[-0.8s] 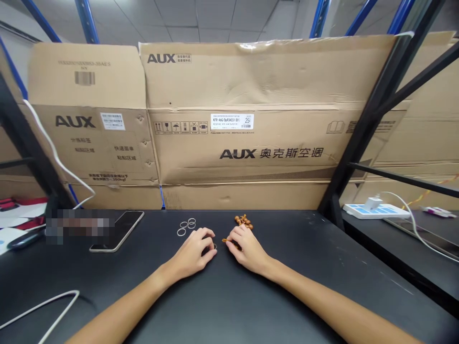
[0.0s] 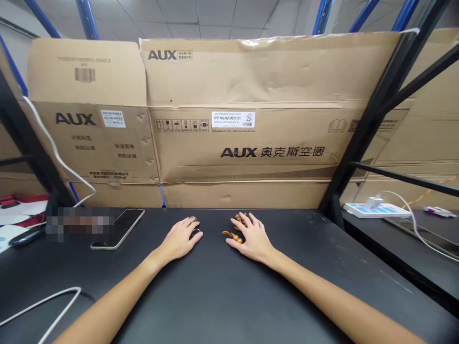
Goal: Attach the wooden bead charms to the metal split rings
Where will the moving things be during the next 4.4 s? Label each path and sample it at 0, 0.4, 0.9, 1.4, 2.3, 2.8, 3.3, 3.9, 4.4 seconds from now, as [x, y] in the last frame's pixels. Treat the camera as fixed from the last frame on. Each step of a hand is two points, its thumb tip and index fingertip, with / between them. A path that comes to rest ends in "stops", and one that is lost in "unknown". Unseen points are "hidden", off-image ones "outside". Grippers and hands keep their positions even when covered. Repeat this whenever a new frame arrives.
silver metal split ring: [196, 231] [195, 230] hidden hidden [184, 228] stops
wooden bead charm: [233, 236] [238, 231] [236, 225] [239, 227] [244, 229] stops
left hand: [201, 233]/[199, 224] [200, 233]/[200, 221] [193, 226]/[195, 219] [205, 240]/[205, 223] [213, 253]/[217, 236] unknown
right hand: [229, 240]/[232, 220] [233, 235]/[233, 218] [238, 227]/[233, 222] [230, 238]/[228, 224] [221, 256]/[217, 234] unknown

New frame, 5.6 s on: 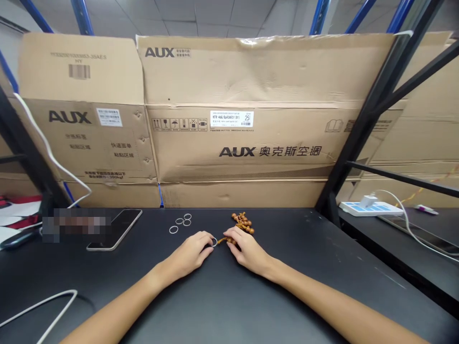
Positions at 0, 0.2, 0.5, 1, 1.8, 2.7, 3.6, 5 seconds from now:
wooden bead charm: [229, 241] [229, 242] [228, 244] [228, 245] [229, 243] [226, 253] [237, 252] hidden
left hand: [213, 247]/[217, 248] [213, 247]/[213, 251] [213, 246]/[214, 250] [213, 238]/[214, 246] [214, 242]/[215, 248] [216, 246]/[218, 250] [216, 241]/[213, 246] [207, 237]/[209, 242]
right hand: [229, 242]/[221, 236] [228, 244]/[222, 239] [225, 245]/[222, 245] [226, 242]/[226, 248] [225, 241]/[226, 247] [225, 241]/[229, 250] [227, 240]/[223, 239] [230, 233]/[227, 237]

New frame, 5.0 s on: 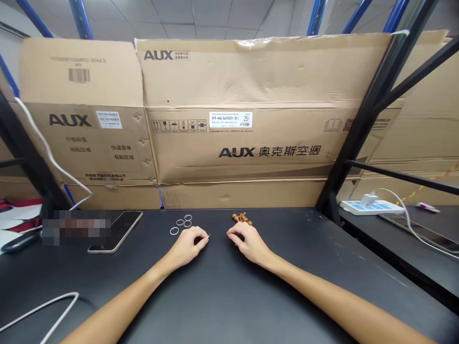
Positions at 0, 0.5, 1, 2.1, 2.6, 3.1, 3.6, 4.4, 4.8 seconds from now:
silver metal split ring: [208, 237] [211, 238] [219, 245] stops
wooden bead charm: hidden hidden [230, 249] [232, 251] [235, 256] [233, 256] [232, 259] [232, 255] [231, 248]
left hand: [208, 238]/[209, 243] [212, 238]/[215, 243] [217, 247]/[220, 251] stops
right hand: [231, 234]/[228, 238] [225, 240]/[223, 239] [224, 244]/[225, 249] [222, 245]/[224, 247] [223, 244]/[223, 247] [225, 243]/[225, 246] [225, 244]/[225, 247] [226, 241]/[225, 245] [224, 247]/[223, 250]

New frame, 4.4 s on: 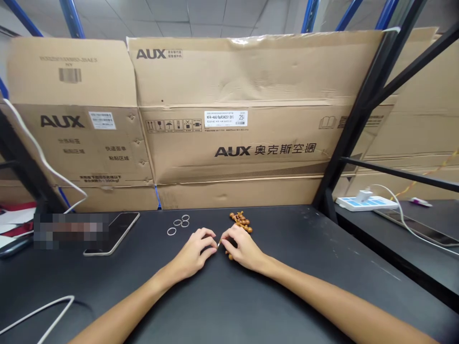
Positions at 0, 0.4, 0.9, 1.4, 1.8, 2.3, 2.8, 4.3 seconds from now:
silver metal split ring: [217, 245] [216, 246] [216, 245] [216, 244] [213, 243] [207, 243] [205, 210] [205, 210]
wooden bead charm: [229, 254] [228, 248] [229, 248] [227, 249] [224, 246] [218, 244] [213, 209] [213, 209]
left hand: [214, 248]/[217, 252] [214, 247]/[216, 252] [215, 250]/[216, 253] [214, 248]/[216, 252] [213, 247]/[214, 251] [211, 246]/[204, 252] [211, 252]/[213, 235] [211, 251]/[210, 233]
right hand: [223, 241]/[223, 245] [221, 247]/[220, 249] [222, 247]/[220, 250] [223, 244]/[222, 246] [224, 239]/[222, 238] [223, 251]/[233, 261] [218, 256]/[216, 234] unknown

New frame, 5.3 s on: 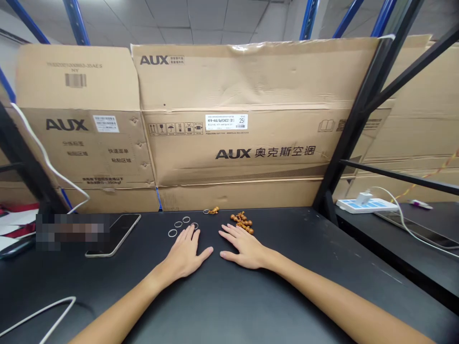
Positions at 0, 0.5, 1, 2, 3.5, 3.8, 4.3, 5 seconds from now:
silver metal split ring: [194, 226] [201, 228] [204, 239] [204, 240] [214, 243] [211, 242] [218, 244] [218, 246]
wooden bead charm: [247, 228] [237, 231] [226, 233] [227, 233] [227, 241] [228, 243] [230, 246] [231, 247]
wooden bead charm: [245, 224] [237, 226] [229, 228] stops
left hand: [211, 248]/[201, 231] [212, 249]/[206, 230] [210, 246]/[211, 241] [205, 242]/[211, 241] [215, 240]/[213, 247] [213, 237]/[212, 243] [217, 246]/[219, 252] [218, 247]/[219, 253]

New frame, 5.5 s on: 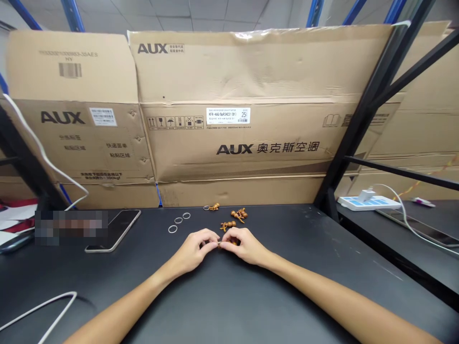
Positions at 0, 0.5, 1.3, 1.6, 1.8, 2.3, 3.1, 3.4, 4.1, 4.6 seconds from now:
silver metal split ring: [217, 243] [218, 246] [217, 243] [216, 244] [217, 242] [216, 241] [211, 219] [209, 212] stops
wooden bead charm: [231, 243] [231, 248] [230, 244] [229, 246] [229, 242] [229, 242] [210, 233] [217, 210] stops
left hand: [218, 242]/[219, 250] [221, 248]/[217, 256] [216, 243]/[219, 249] [217, 247]/[216, 251] [216, 246]/[218, 250] [216, 244]/[218, 249] [210, 241]/[207, 246] [213, 246]/[212, 231] [211, 248]/[213, 231] [210, 243]/[202, 226]
right hand: [221, 244]/[223, 246] [222, 246]/[224, 250] [224, 241]/[224, 245] [222, 247]/[222, 249] [225, 240]/[224, 244] [223, 240]/[223, 244] [223, 243]/[223, 228] [219, 253]/[215, 237] stops

